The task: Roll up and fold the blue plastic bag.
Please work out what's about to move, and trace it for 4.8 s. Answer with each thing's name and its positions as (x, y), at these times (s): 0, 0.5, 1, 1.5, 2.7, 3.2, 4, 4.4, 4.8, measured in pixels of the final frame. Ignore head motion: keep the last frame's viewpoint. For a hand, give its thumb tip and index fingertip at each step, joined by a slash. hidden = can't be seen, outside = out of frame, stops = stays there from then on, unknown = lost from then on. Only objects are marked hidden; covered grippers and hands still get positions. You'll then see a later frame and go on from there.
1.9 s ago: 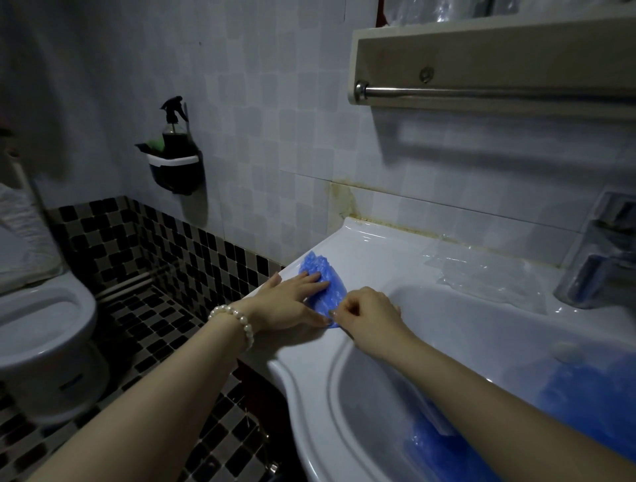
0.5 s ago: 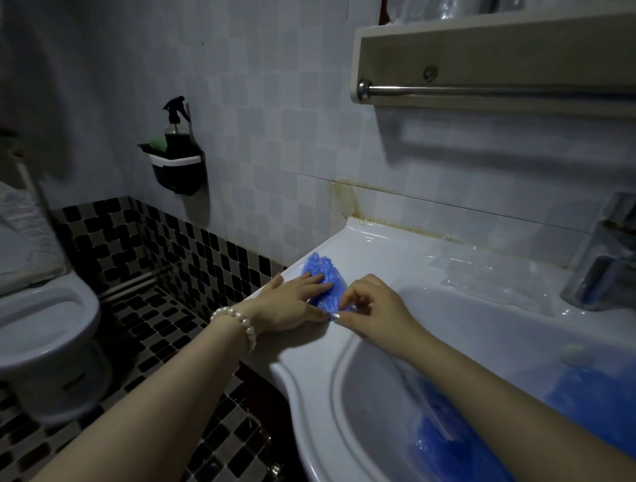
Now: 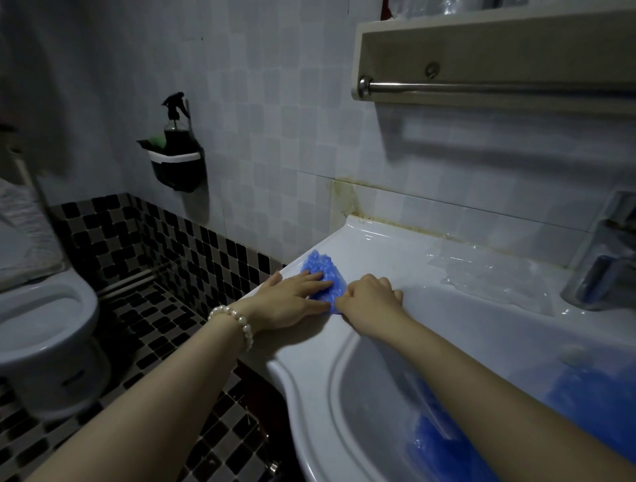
left hand: (327, 300)/(334, 277) (325, 296)/(336, 277) (323, 303)/(335, 280) (324, 294)/(338, 282) (325, 291)/(336, 279) (325, 299)/(320, 292) (324, 305)/(319, 302) (320, 297)/(316, 299) (326, 307)/(322, 297)
right hand: (339, 292)/(343, 299) (335, 301)/(338, 306) (334, 315)/(334, 303) (341, 292)/(346, 303) (338, 285)/(340, 302) (341, 285)/(346, 301) (336, 292)/(344, 304) (326, 306)/(330, 295) (335, 294)/(341, 301)

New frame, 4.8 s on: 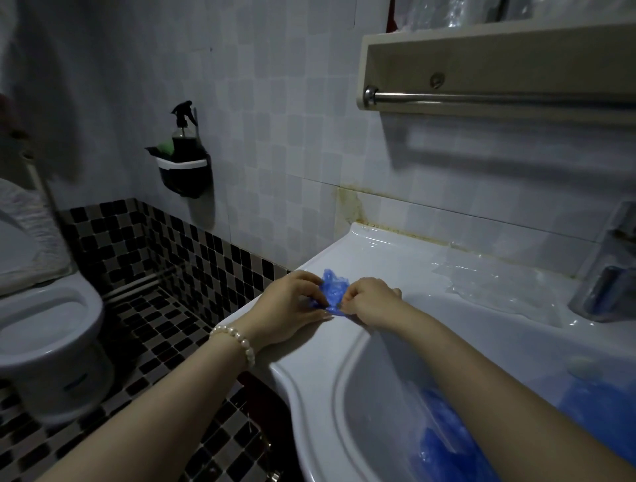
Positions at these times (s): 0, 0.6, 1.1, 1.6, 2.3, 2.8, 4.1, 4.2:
blue plastic bag: (334, 292) (332, 293) (330, 296) (328, 299) (327, 303) (327, 309) (548, 265) (540, 270)
left hand: (331, 314)/(327, 305) (324, 306)/(322, 301) (328, 303)/(321, 295) (325, 288)/(316, 294) (331, 293)/(320, 292) (337, 316)/(319, 309) (444, 298)/(436, 280) (445, 297)/(439, 280)
right hand: (340, 302)/(345, 309) (337, 288)/(343, 305) (333, 290)/(340, 301) (327, 299)/(332, 295) (328, 292)/(331, 294) (335, 300)/(336, 300) (560, 250)/(546, 268) (547, 257)/(536, 271)

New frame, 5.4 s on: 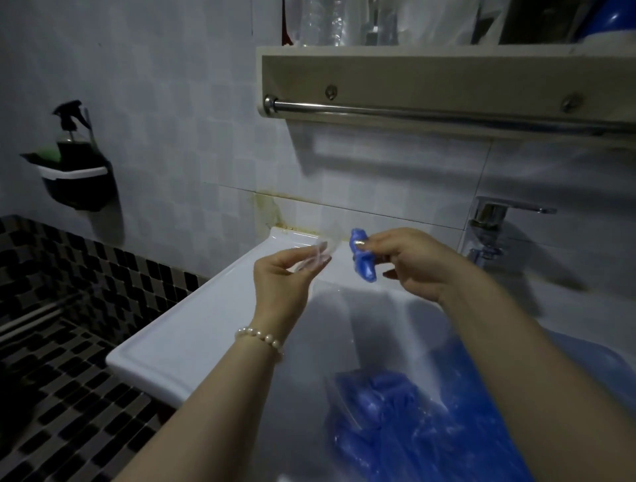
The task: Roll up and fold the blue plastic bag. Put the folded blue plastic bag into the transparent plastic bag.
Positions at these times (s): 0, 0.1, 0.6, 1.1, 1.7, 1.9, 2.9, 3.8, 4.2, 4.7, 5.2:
blue plastic bag: (362, 255) (360, 261) (360, 274) (357, 267) (354, 250) (354, 257) (333, 266) (328, 261) (330, 264) (327, 267) (317, 260)
transparent plastic bag: (340, 260) (337, 260) (339, 276) (344, 281) (327, 264) (323, 253) (325, 269) (315, 254) (325, 260) (325, 272) (324, 283)
left hand: (327, 257)/(322, 245) (330, 261)/(325, 242) (332, 267)/(337, 260) (341, 269)/(349, 261) (312, 252)/(318, 261) (328, 265)/(300, 246) (335, 280)/(290, 251) (328, 280)/(318, 282) (329, 285)/(319, 270) (329, 302)/(328, 279) (328, 297)/(329, 288)
right hand: (356, 248)/(356, 254) (354, 257)/(352, 261) (350, 269)/(351, 279) (354, 260)/(354, 264) (353, 241)/(347, 252) (354, 248)/(349, 256) (335, 265)/(342, 274) (331, 284)/(351, 275) (340, 282)/(348, 285) (335, 290)/(347, 286) (332, 293)/(331, 286)

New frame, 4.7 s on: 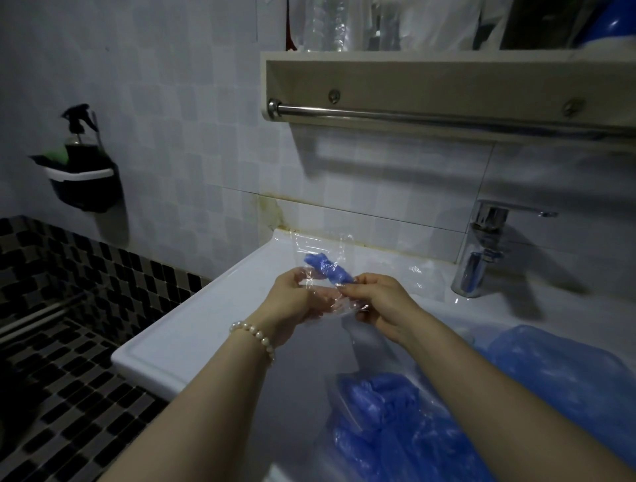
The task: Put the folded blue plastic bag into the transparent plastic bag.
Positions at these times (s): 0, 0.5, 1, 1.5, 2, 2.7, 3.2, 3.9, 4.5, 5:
blue plastic bag: (329, 268) (319, 261) (334, 268) (329, 262) (284, 259) (314, 267) stops
transparent plastic bag: (327, 273) (326, 284) (335, 296) (328, 295) (312, 307) (323, 282) (330, 307) stops
blue plastic bag: (439, 447) (439, 447) (439, 447) (439, 447) (439, 447) (439, 447) (439, 447) (457, 404) (342, 243) (341, 289)
left hand: (330, 303)/(330, 281) (329, 298)/(331, 289) (334, 302)/(337, 297) (320, 256)/(325, 268) (298, 253)/(290, 257) (279, 244)/(267, 239) (367, 360)/(374, 358) (351, 289)/(353, 290) (320, 265)/(321, 253) (334, 258)/(333, 259)
right hand: (337, 291)/(349, 287) (334, 295)/(333, 287) (329, 288)/(333, 286) (348, 274)/(340, 282) (343, 316)/(343, 324) (339, 254)/(340, 266) (410, 399)/(413, 392) (381, 319)/(393, 313) (381, 234)/(370, 223) (348, 271)/(351, 245)

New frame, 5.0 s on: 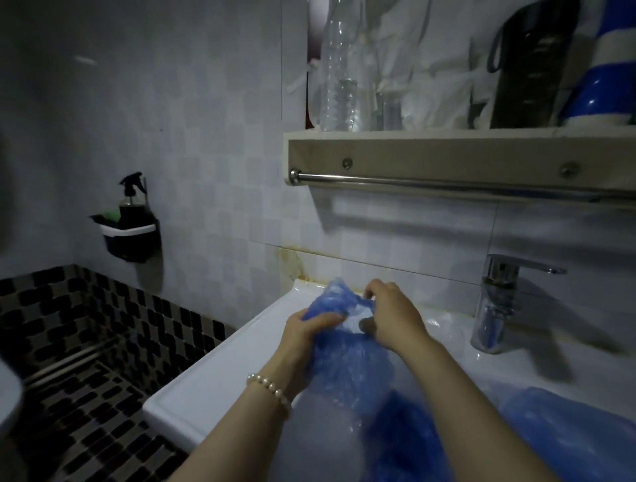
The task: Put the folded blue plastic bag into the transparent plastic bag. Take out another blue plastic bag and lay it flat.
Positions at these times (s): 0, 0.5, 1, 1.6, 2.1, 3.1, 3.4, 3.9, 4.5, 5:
blue plastic bag: (348, 348) (318, 349) (329, 379) (277, 383) (260, 199) (240, 326) (228, 337) (231, 337) (229, 298) (221, 229)
left hand: (347, 313)/(347, 313) (312, 312)/(283, 281) (279, 367)/(286, 352) (226, 334)/(225, 332) (192, 229)/(199, 239) (228, 294)/(219, 307) (216, 312)/(215, 317) (171, 326)/(172, 332) (176, 330)/(171, 334) (188, 279)/(201, 285)
right hand: (362, 324)/(365, 299) (350, 315)/(344, 310) (380, 313)/(383, 301) (343, 333)/(359, 321) (351, 247)/(341, 230) (301, 299)/(298, 284) (268, 307)/(272, 293) (332, 314)/(318, 313) (318, 305)/(315, 303) (331, 267)/(328, 276)

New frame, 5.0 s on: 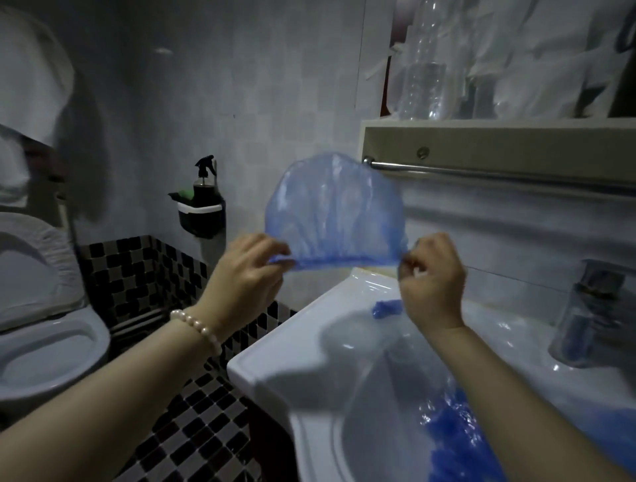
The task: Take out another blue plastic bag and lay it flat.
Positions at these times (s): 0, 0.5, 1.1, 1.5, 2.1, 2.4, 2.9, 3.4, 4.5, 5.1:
blue plastic bag: (335, 214) (321, 315) (324, 321) (322, 324) (325, 325) (324, 326) (319, 317) (322, 328) (330, 320) (323, 342)
left hand: (277, 258)/(287, 265) (275, 348)/(282, 350) (262, 375)/(264, 373) (290, 364)/(289, 370) (285, 357)/(289, 354) (288, 370)/(284, 373) (301, 363)/(311, 354) (282, 355)/(311, 353) (326, 328)/(323, 325) (319, 351)/(320, 354)
right hand: (412, 259)/(408, 268) (385, 340)/(370, 328) (378, 338)/(367, 337) (377, 364)/(381, 370) (373, 368)/(376, 368) (372, 354)/(370, 345) (350, 354)/(333, 328) (377, 380)/(351, 346) (353, 359)/(341, 344) (353, 298)/(342, 307)

